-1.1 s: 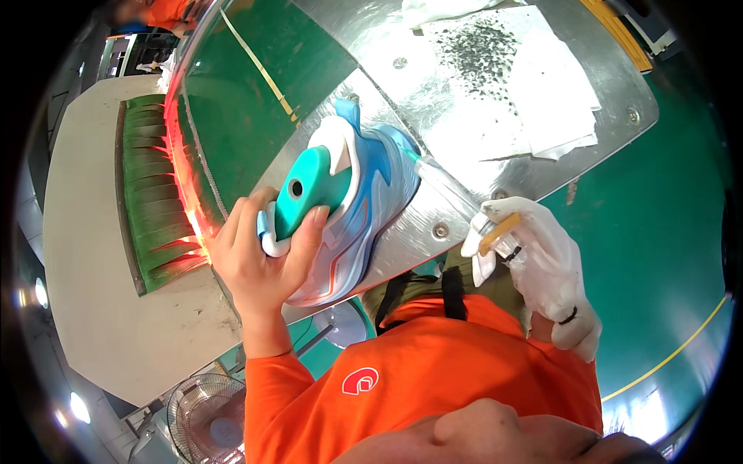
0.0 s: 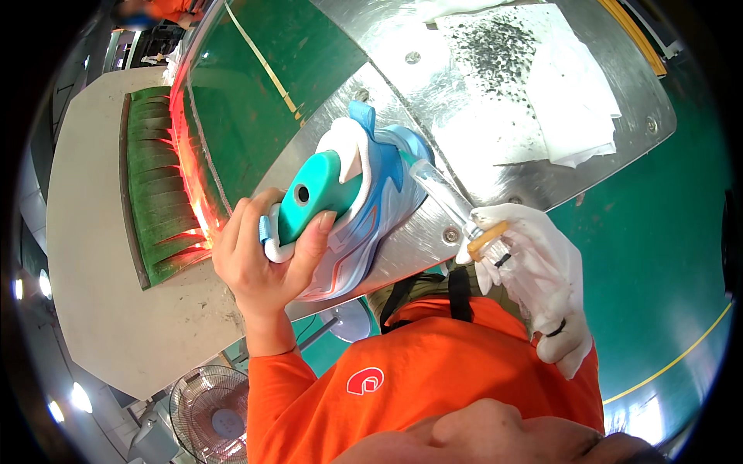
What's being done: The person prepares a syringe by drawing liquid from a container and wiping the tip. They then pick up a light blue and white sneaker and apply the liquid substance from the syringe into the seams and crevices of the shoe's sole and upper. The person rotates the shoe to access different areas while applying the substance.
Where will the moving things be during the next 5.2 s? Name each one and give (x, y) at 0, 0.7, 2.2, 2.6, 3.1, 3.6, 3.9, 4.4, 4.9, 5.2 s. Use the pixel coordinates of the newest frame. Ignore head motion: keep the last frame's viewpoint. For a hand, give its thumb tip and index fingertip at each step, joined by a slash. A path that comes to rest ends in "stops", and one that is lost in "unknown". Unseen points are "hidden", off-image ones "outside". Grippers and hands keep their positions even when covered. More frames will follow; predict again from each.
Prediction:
light blue and white sneaker: (348, 206) (350, 206) (334, 255) (338, 258) (339, 257) (339, 258) (340, 257) (350, 239) (347, 223) (347, 215)
clear syringe with green tip: (448, 200) (454, 197) (492, 260) (466, 299) (464, 297) (480, 293) (448, 189) (514, 160) (421, 102) (411, 102)
left hand: (331, 210)/(282, 197) (332, 210)/(285, 196) (329, 302)/(288, 266) (312, 294)/(292, 280) (333, 307)/(289, 278) (338, 306)/(292, 278) (340, 308)/(294, 281) (334, 259)/(287, 228) (322, 219)/(282, 182) (313, 204)/(278, 171)
right hand: (560, 346)/(492, 218) (532, 363)/(509, 202) (535, 307)/(520, 268) (520, 345)/(504, 324) (522, 353)/(509, 325) (534, 341)/(528, 302) (489, 355)/(466, 207) (467, 309)/(483, 210) (437, 214)/(437, 160) (426, 201)/(422, 167)

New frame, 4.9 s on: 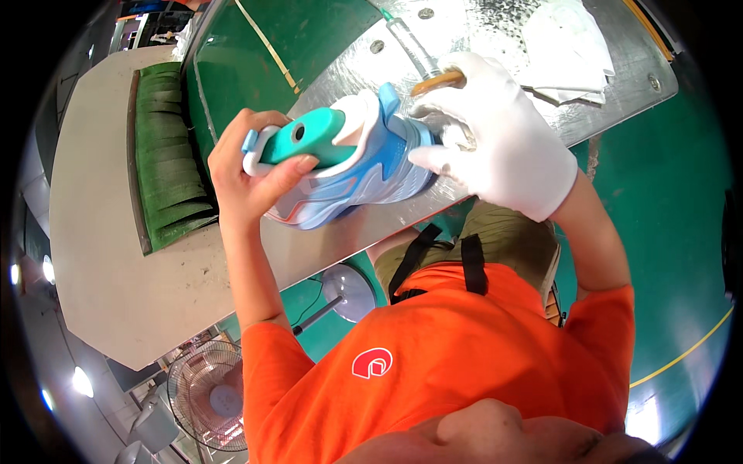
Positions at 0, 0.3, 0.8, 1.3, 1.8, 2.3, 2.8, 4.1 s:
light blue and white sneaker: (342, 162) (343, 155) (342, 151) (358, 173) (355, 221) (357, 218) (354, 223) (180, 147)
clear syringe with green tip: (414, 51) (405, 52) (401, 51) (393, 57) (474, 122) (463, 131) (497, 125) (363, 165)
left hand: (319, 159)/(282, 127) (311, 146)/(280, 117) (311, 141)/(282, 115) (339, 191)/(294, 157) (347, 274)/(312, 262) (336, 262)/(328, 256) (355, 274)/(340, 253) (341, 113)/(372, 112)
right hand: (432, 157)/(431, 105) (420, 140)/(417, 113) (419, 135)/(417, 118) (429, 154)/(428, 123) (465, 212)/(453, 198) (467, 218)/(454, 205) (488, 220)/(475, 208) (384, 174)/(375, 157)

